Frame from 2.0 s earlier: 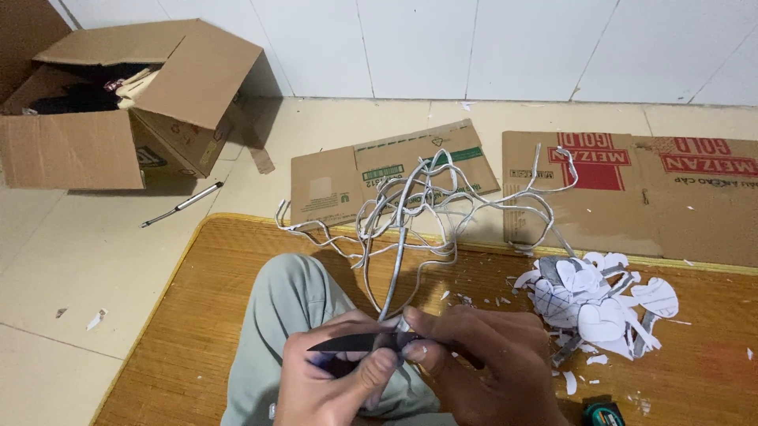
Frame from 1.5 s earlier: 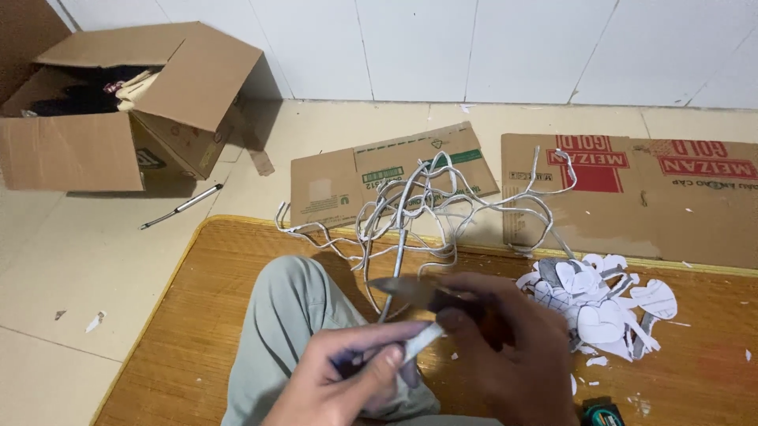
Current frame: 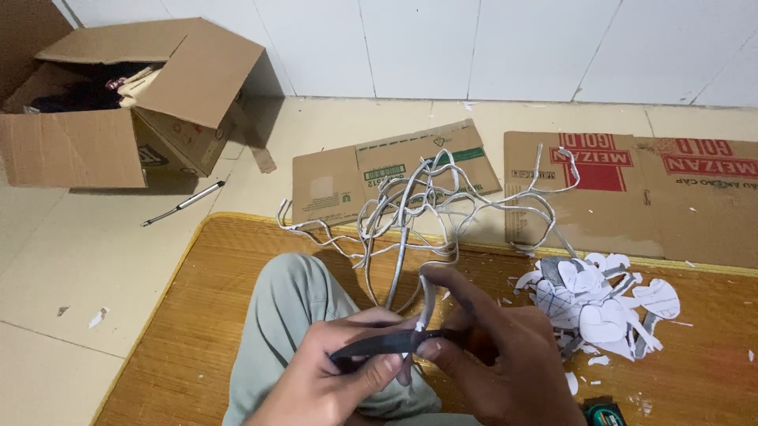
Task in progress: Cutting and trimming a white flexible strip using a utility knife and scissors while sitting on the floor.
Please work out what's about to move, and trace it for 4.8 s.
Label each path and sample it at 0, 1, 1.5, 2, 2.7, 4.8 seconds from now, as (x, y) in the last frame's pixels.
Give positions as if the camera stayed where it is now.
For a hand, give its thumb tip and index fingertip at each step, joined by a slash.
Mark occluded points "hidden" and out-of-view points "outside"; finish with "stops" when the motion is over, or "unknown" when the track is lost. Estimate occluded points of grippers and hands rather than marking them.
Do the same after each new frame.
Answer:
knife with yellow and black handle: (412, 341) (419, 335) (410, 338) (404, 337) (395, 339) (581, 276)
short white flexible strip: (417, 331) (397, 317) (409, 324) (407, 327) (397, 332) (404, 339)
left hand: (406, 368)/(402, 384) (389, 345)/(407, 351) (398, 357)/(413, 348) (395, 350)/(416, 319) (392, 350)/(399, 340) (406, 364)/(419, 337)
right hand: (423, 356)/(433, 273) (417, 352)/(423, 266) (409, 355)/(429, 266) (406, 341)/(429, 273) (409, 352)/(447, 293) (575, 300)/(613, 251)

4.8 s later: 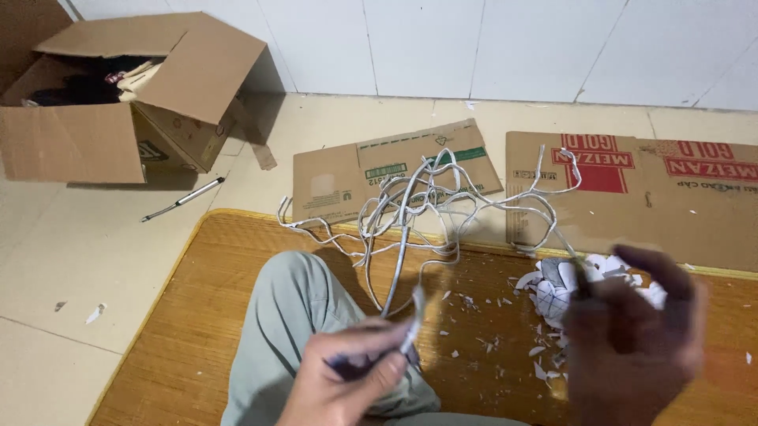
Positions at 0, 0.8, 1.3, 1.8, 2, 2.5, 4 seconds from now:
knife with yellow and black handle: (583, 282) (419, 322) (455, 316) (429, 313) (571, 251) (441, 320) (436, 338)
short white flexible strip: (406, 343) (396, 331) (399, 326) (402, 323) (401, 337) (403, 329) (414, 346)
left hand: (408, 369)/(421, 341) (401, 348)/(403, 335) (400, 344)/(403, 321) (406, 341)/(408, 330) (402, 355)/(405, 336) (407, 350)/(412, 336) (404, 363)/(424, 357)
right hand: (576, 306)/(614, 258) (428, 334)/(436, 311) (468, 332)/(466, 313) (443, 319)/(452, 308) (563, 270)/(570, 264) (441, 325)/(458, 315) (431, 357)/(442, 346)

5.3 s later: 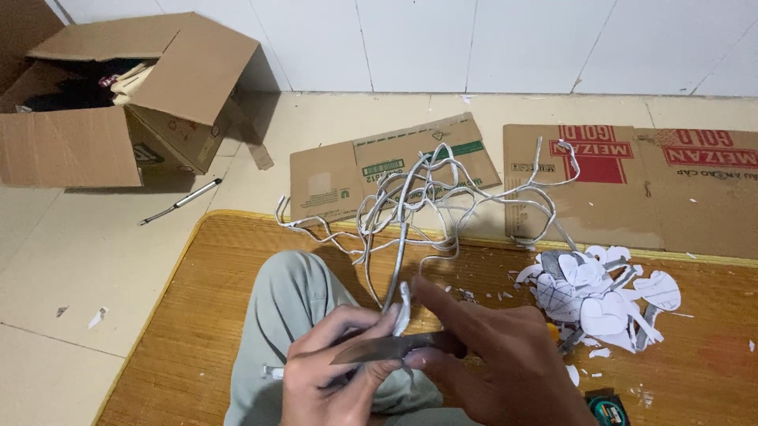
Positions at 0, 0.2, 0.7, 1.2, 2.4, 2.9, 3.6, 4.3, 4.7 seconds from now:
knife with yellow and black handle: (429, 343) (429, 343) (425, 343) (421, 344) (418, 345) (412, 342) (412, 346) (405, 337) (404, 347)
left hand: (408, 351)/(404, 321) (406, 354)/(403, 317) (405, 361)/(405, 314) (397, 360)/(397, 318) (401, 358)/(407, 315) (392, 359)/(405, 323) (395, 357)/(403, 316) (384, 349)/(389, 316) (392, 350)/(389, 320)
right hand: (414, 364)/(415, 288) (415, 362)/(414, 285) (411, 360)/(404, 287) (407, 361)/(408, 288) (403, 365)/(409, 289) (400, 352)/(415, 285) (401, 365)/(410, 300) (396, 348)/(404, 290) (395, 362)/(403, 297)

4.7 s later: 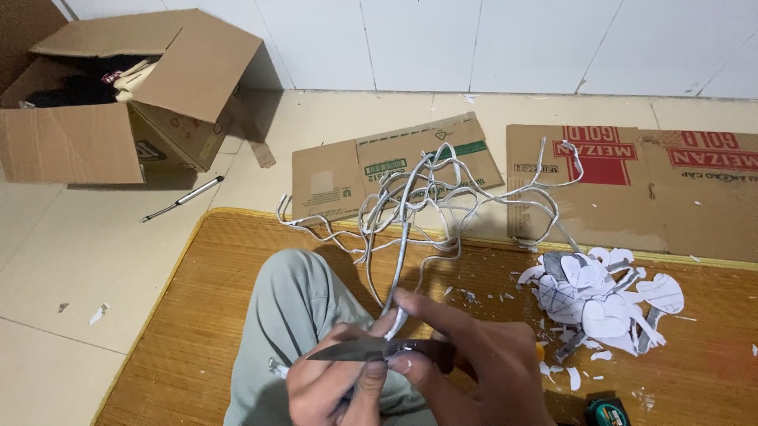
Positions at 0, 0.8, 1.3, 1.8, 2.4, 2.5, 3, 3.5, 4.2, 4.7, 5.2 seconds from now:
knife with yellow and black handle: (405, 349) (422, 413) (495, 368) (594, 394) (593, 371) (597, 377) (639, 382) (698, 369) (678, 373) (720, 315) (672, 330)
short white flexible strip: (390, 335) (394, 314) (445, 310) (526, 381) (558, 363) (555, 360) (582, 367) (642, 357) (636, 361) (658, 295) (627, 320)
left hand: (393, 353)/(390, 322) (393, 341)/(411, 295) (431, 329)/(452, 299) (521, 400)/(528, 390) (567, 379)/(553, 358) (571, 384)/(561, 359) outside (461, 378)/outside outside outside outside
right hand: (396, 364)/(405, 299) (427, 307)/(459, 214) outside/(520, 393) (578, 417)/(573, 377) (576, 386)/(584, 363) (578, 390)/(584, 369) (619, 389)/(631, 379) (678, 376)/(688, 370) (667, 384)/(673, 379) (693, 311)/(707, 309) (678, 289)/(692, 277)

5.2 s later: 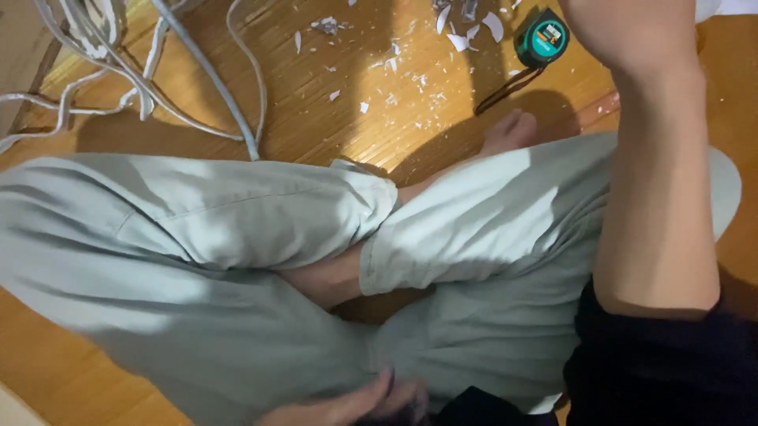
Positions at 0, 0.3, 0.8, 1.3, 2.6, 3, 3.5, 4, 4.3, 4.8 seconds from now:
knife with yellow and black handle: (520, 94) (497, 119) (467, 152) (444, 209) (429, 256) (455, 225) (408, 237) (490, 177) (421, 245) (446, 204)
short white flexible strip: (471, 109) (459, 136) (443, 173) (411, 222) (470, 200) (448, 205) (447, 181) (434, 201) (447, 194) (428, 197)
left hand: (400, 403)/(413, 420) (356, 277)/(393, 321) (345, 186)/(360, 193) (404, 248)/(423, 252) (429, 268)/(406, 294) (404, 240)/(390, 287) (380, 239)/(372, 281) (391, 247)/(379, 301) (389, 252)/(376, 297) (394, 262)/(377, 305)
right hand: (514, 28)/outside (507, 32)/(513, 5) (473, 176)/(478, 159) (438, 245)/(444, 196) (438, 266)/(446, 247) (453, 231)/(459, 221) (418, 260)/(416, 241) (491, 180)/(481, 185) (423, 253)/(427, 253) (457, 216)/(453, 220)

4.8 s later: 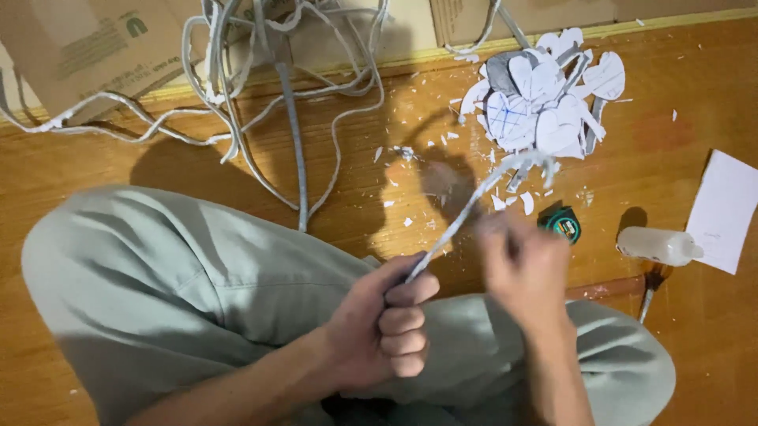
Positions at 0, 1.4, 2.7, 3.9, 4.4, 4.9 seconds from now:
knife with yellow and black handle: (480, 215) (640, 220) (572, 221) (490, 244) (481, 246) (491, 254)
short white flexible strip: (471, 204) (479, 200) (475, 232) (421, 297) (423, 278) (420, 276)
left hand: (416, 262)/(387, 304) (394, 235)/(370, 281) (372, 185)/(346, 165) (428, 310)/(447, 314) (421, 292)/(422, 297) (427, 275)/(422, 300)
right hand: (489, 231)/(482, 233) (532, 198)/(602, 176) (506, 223)/(510, 247) (496, 288)/(486, 296) (471, 265)/(465, 284) (473, 276)/(474, 306)

